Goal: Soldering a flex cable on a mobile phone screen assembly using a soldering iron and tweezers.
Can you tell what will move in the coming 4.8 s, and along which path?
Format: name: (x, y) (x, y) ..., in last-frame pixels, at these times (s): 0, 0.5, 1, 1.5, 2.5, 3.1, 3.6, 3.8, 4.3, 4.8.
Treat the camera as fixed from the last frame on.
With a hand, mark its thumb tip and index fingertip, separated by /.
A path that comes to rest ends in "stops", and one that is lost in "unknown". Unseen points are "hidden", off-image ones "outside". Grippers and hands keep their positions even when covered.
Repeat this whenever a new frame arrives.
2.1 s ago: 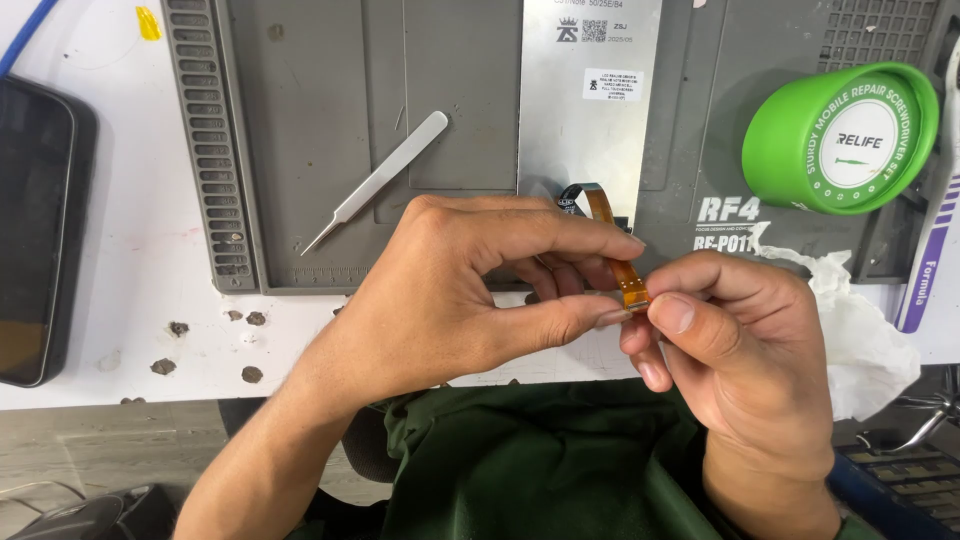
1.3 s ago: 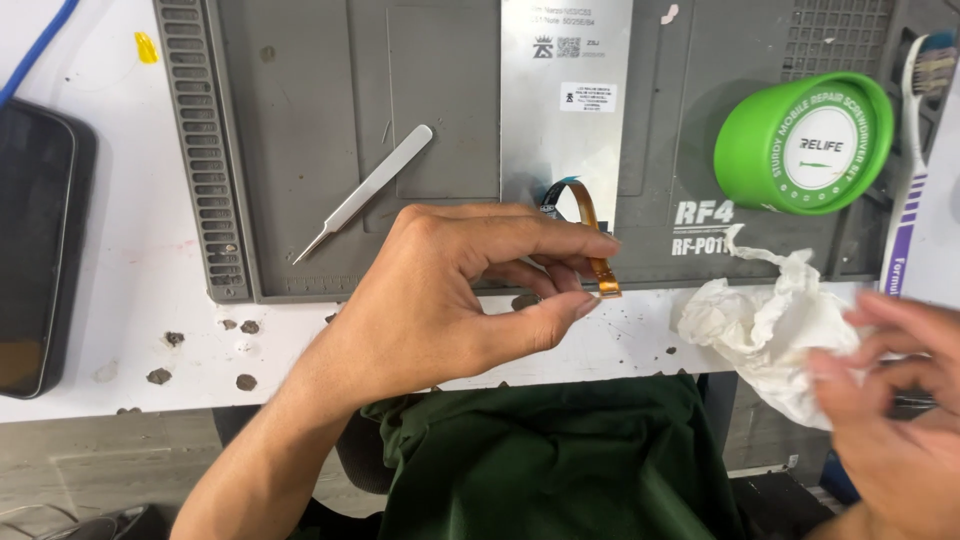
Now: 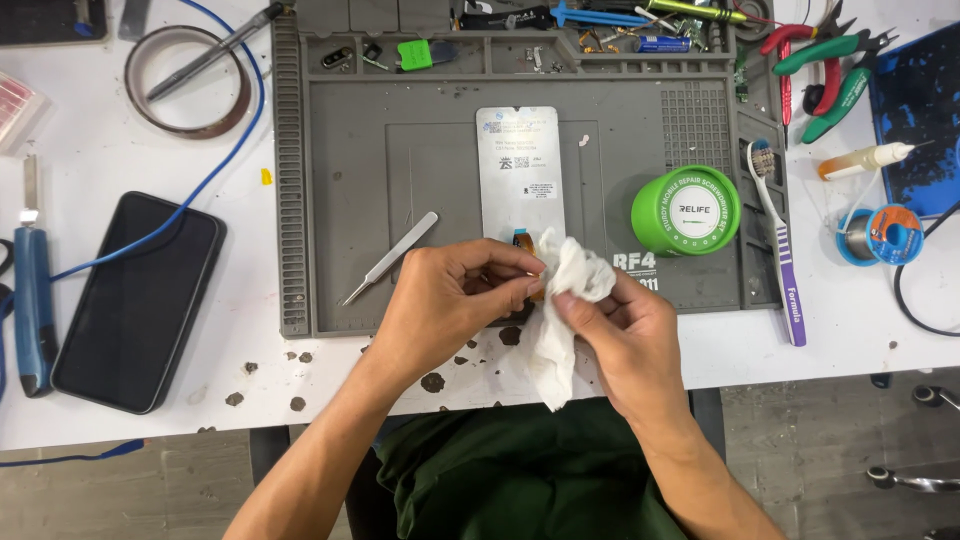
silver-backed phone screen with QR label: (521, 199) (525, 195) (532, 188) (533, 197) (538, 186) (538, 187) (530, 188) stops
crumpled white tissue: (561, 305) (562, 300) (578, 297) (638, 275) (596, 311) (655, 315) (594, 303) (643, 325) (588, 295) (602, 293)
left hand: (536, 293)/(538, 271) (535, 294)/(544, 275) (549, 278)/(552, 270) (562, 280)/(561, 281) (574, 275)/(563, 279) (572, 266)/(575, 263) (564, 256)/(559, 271) (570, 261)/(579, 262) (559, 243)/(554, 262) (569, 248)/(573, 251)
right hand: (554, 288)/(562, 283) (541, 298)/(570, 286) (562, 293)/(578, 276) (637, 276)/(650, 242) (614, 313)/(589, 303) (632, 332)/(675, 301) (626, 312)/(596, 294) (629, 319)/(655, 313) (612, 285)/(585, 284) (649, 291)/(611, 281)

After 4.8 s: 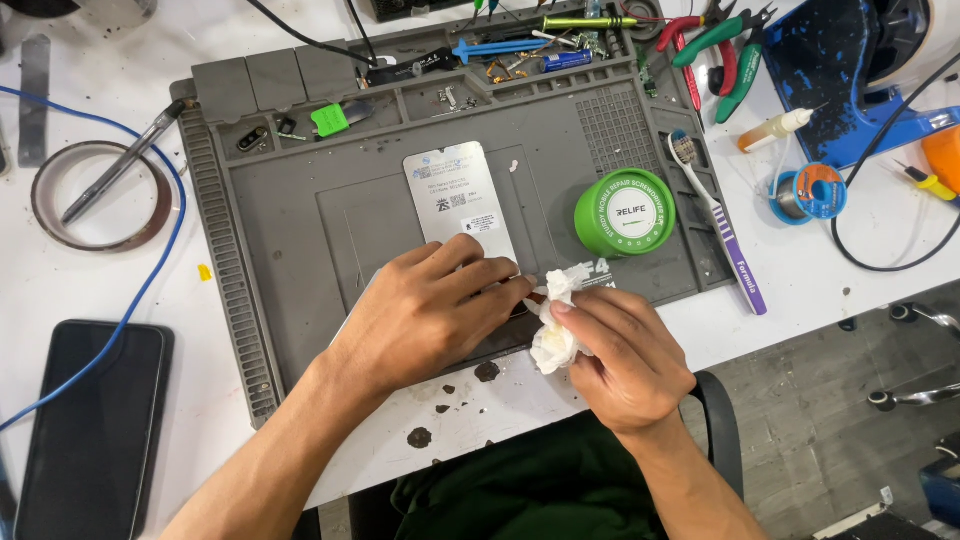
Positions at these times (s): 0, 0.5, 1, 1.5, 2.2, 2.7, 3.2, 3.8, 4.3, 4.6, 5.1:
crumpled white tissue: (558, 320) (559, 319) (556, 317) (576, 319) (558, 327) (545, 355) (587, 347) (625, 351) (747, 205) (728, 261) (728, 261)
left hand: (516, 284)/(521, 286) (518, 289)/(524, 283) (516, 284)/(524, 279) (507, 291)/(526, 258) (495, 296)/(510, 268) (495, 294)/(501, 294) (515, 288)/(522, 276) (505, 263)/(475, 173) (443, 219)/(413, 155) (450, 227)/(413, 148) (477, 236)/(420, 135)
right hand: (602, 307)/(563, 307) (579, 313)/(566, 309) (564, 311)/(561, 306) (619, 311)/(580, 310) (573, 310)/(559, 319) (574, 345)/(544, 355) (592, 355)/(602, 349) (613, 336)/(634, 314) (644, 305)/(718, 251) (446, 339)/(533, 245) (459, 339)/(535, 236)

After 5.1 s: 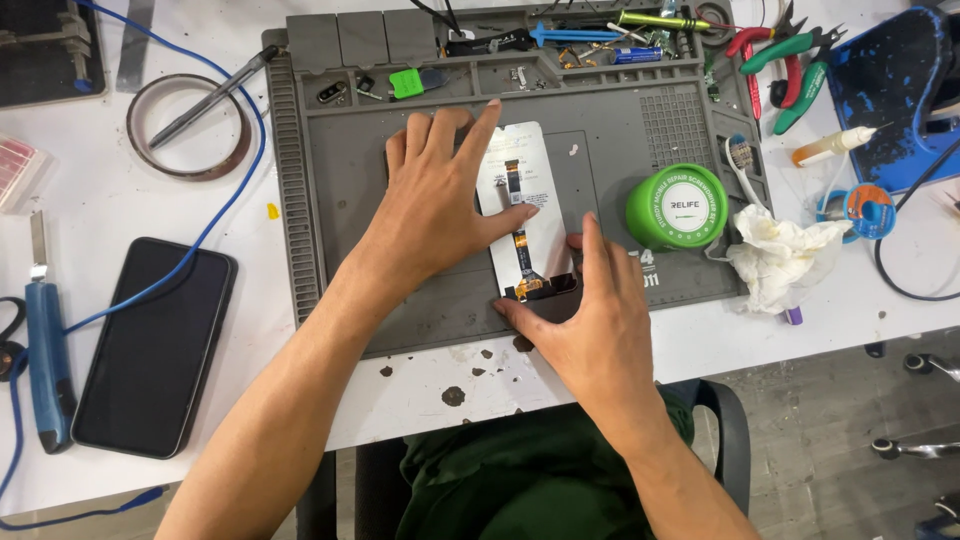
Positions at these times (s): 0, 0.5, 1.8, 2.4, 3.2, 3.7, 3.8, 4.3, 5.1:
silver-backed phone screen with QR label: (523, 213) (516, 218) (535, 224) (527, 215) (596, 259) (603, 267) (565, 248) (538, 241) (539, 240)
left hand: (531, 211)/(494, 105) (532, 218)/(480, 138) (572, 226)/(536, 148) (553, 210)/(513, 123) (582, 257)/(606, 224) (594, 270)/(615, 231) (586, 263)/(587, 187) (562, 208)/(525, 127) (559, 211)/(528, 127)
right hand: (502, 307)/(591, 215) (500, 309)/(582, 219) (589, 281)/(578, 260) (581, 293)/(572, 259) (571, 276)/(583, 281) (583, 287)/(639, 319) (583, 291)/(582, 278) (595, 312)/(576, 288) (602, 319)/(584, 278)

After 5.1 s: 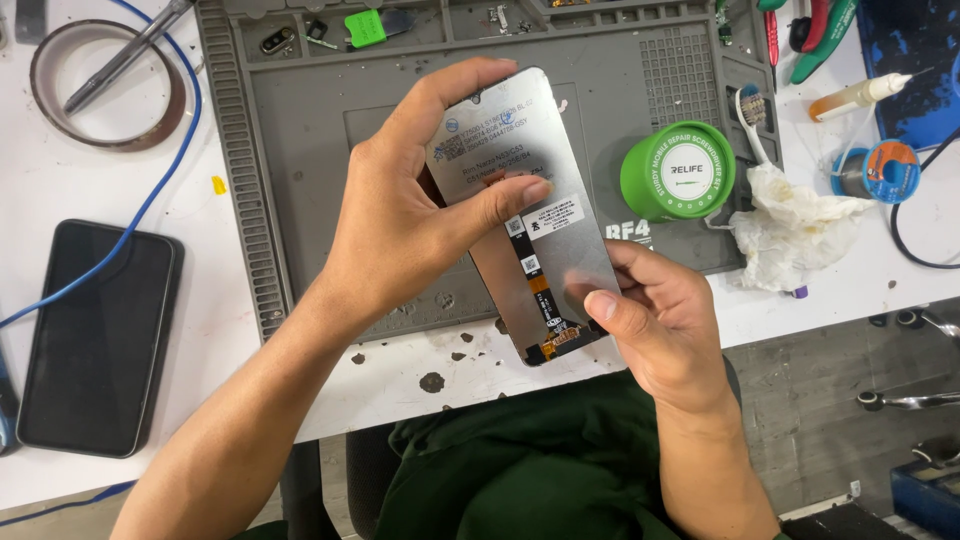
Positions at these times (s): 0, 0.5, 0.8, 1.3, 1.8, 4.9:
silver-backed phone screen with QR label: (523, 214) (556, 138) (502, 188) (455, 323) outside hidden
silver tweezers: hidden hidden (373, 261) (317, 268) stops
left hand: (544, 182)/(506, 77) (410, 187)/(322, 75) (382, 269)/(367, 246) (457, 326)/(483, 268) (54, 356)/outside outside
right hand: (594, 300)/(576, 253) (565, 193)/(571, 144) (511, 244)/(521, 206) (478, 326)/(462, 311) (543, 340)/(518, 312) (524, 307)/(516, 302)

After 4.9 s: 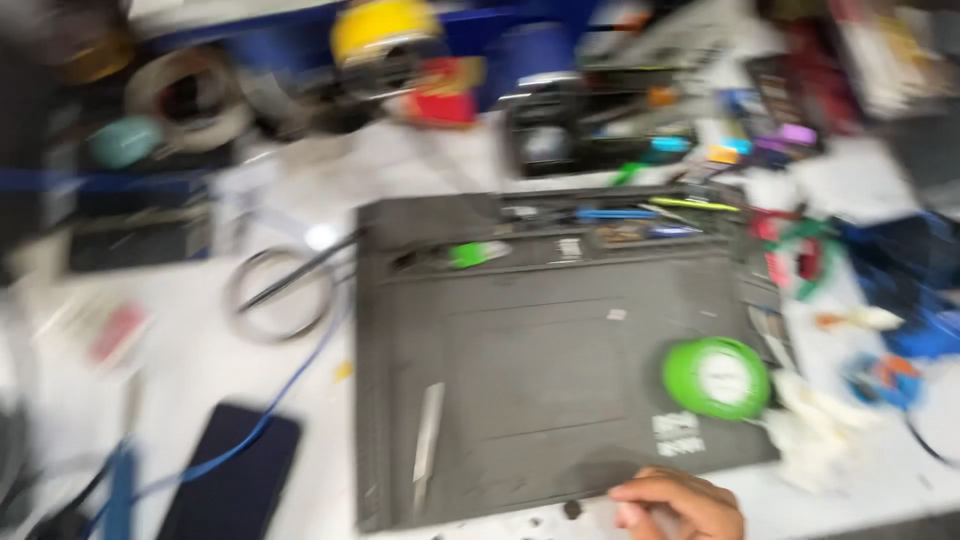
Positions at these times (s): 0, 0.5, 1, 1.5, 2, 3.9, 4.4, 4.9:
crumpled white tissue: (814, 428) (814, 428) (814, 428) (814, 428) hidden hidden hidden (898, 417)
phone screen marked OPPO A57: hidden hidden hidden hidden (797, 449) (607, 404) stops
silver tweezers: (427, 442) (427, 442) (427, 442) (427, 442) (427, 442) (427, 442) (427, 442) (452, 402)
left hand: (105, 196)/(60, 195) (510, 447)/(519, 421) (454, 400)/(474, 377) (622, 371)/(655, 359) (530, 288)/(519, 273) unknown
right hand: (621, 499)/(615, 492) outside outside (905, 136)/(912, 148) (886, 479)/(898, 487) unknown

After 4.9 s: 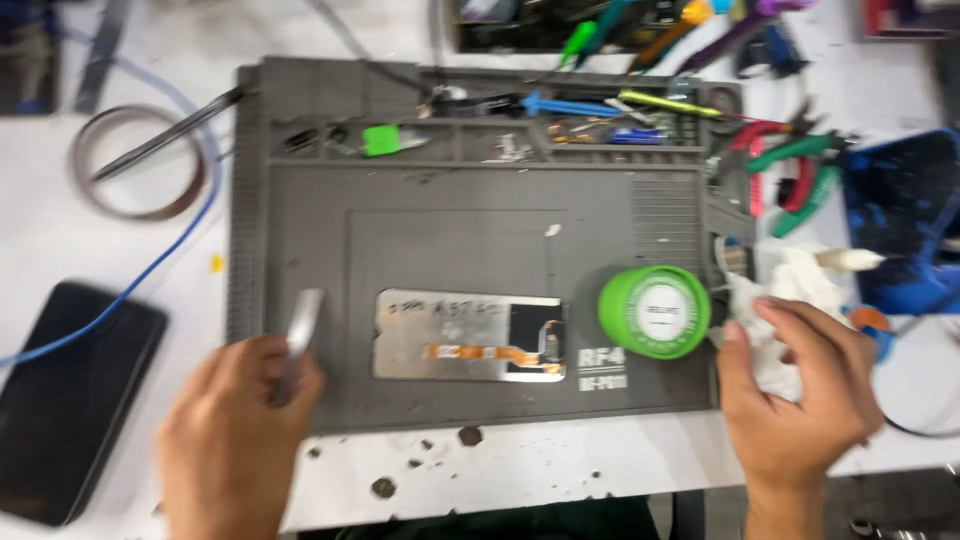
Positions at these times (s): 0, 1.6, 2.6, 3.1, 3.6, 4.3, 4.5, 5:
crumpled white tissue: (789, 312) (775, 326) stops
phone screen marked OPPO A57: (470, 336) (470, 336) (470, 336) (470, 336) (470, 336) (444, 334) stops
silver tweezers: (295, 345) (266, 335) stops
left hand: (301, 365)/(281, 346) (461, 360)/(460, 326) (446, 337)/(449, 310) (458, 347)/(453, 311) (442, 356)/(440, 325) (432, 364)/(425, 327) stops
right hand: (744, 315)/(763, 305) (872, 435)/(871, 378) unknown

